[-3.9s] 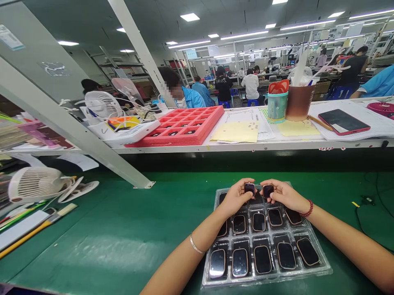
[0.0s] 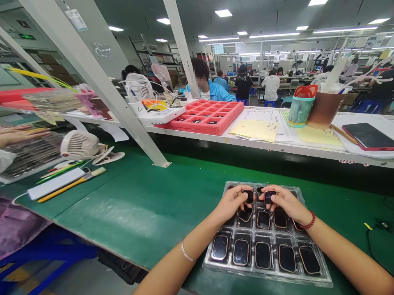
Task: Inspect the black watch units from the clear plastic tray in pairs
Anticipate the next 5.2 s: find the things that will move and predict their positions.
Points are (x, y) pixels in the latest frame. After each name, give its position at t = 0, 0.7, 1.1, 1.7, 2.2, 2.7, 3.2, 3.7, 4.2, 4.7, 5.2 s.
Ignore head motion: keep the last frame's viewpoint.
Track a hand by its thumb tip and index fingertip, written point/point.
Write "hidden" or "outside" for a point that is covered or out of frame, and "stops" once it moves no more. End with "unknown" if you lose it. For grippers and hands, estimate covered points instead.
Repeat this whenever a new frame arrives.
right hand: (269, 197)/(262, 192) (268, 204)/(262, 191) (269, 199)/(262, 194) (270, 203)/(260, 192) (268, 205)/(260, 194) (268, 200)/(262, 192) (269, 205)/(261, 192) (268, 199)/(261, 194) stops

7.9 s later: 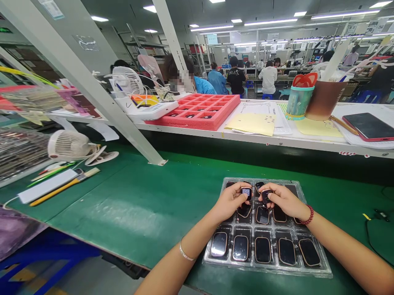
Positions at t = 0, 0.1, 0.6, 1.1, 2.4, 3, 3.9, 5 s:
left hand: (251, 194)/(251, 188) (251, 195)/(251, 188) (252, 195)/(251, 188) (252, 195)/(252, 189) (253, 196)/(253, 190) (253, 197)/(253, 190) (252, 198)/(254, 191) (245, 190)/(248, 176)

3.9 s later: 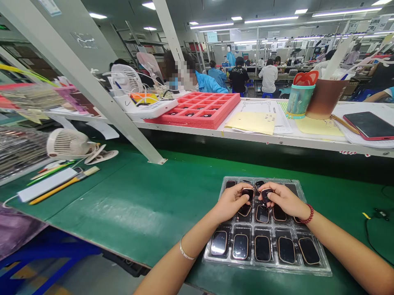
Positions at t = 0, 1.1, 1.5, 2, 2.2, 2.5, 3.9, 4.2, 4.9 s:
black watch unit with gold rim: (247, 195) (246, 187) (248, 191) (247, 189) (246, 190) stops
left hand: (252, 197)/(254, 190) (245, 188)/(248, 175) (249, 195)/(250, 180) (249, 195)/(251, 181) (248, 196)/(251, 182) (250, 193)/(251, 185) (248, 192)/(249, 190) (249, 193)/(250, 188) (245, 192)/(250, 186)

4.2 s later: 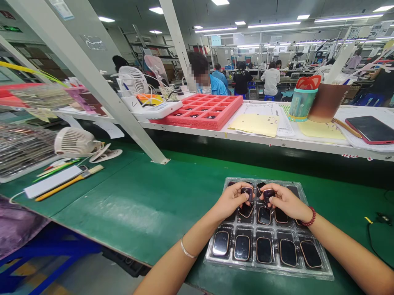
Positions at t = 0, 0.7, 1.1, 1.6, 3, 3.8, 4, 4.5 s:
left hand: (252, 194)/(252, 189) (248, 193)/(252, 187) (251, 197)/(251, 189) (247, 186)/(252, 190) (250, 201)/(253, 183) stops

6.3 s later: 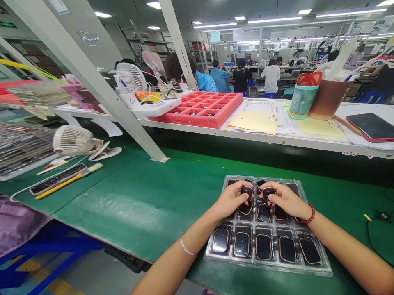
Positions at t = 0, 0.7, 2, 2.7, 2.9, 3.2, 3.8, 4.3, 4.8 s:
left hand: (251, 197)/(253, 188) (249, 198)/(253, 185) (249, 198)/(252, 187) (248, 202)/(254, 189) stops

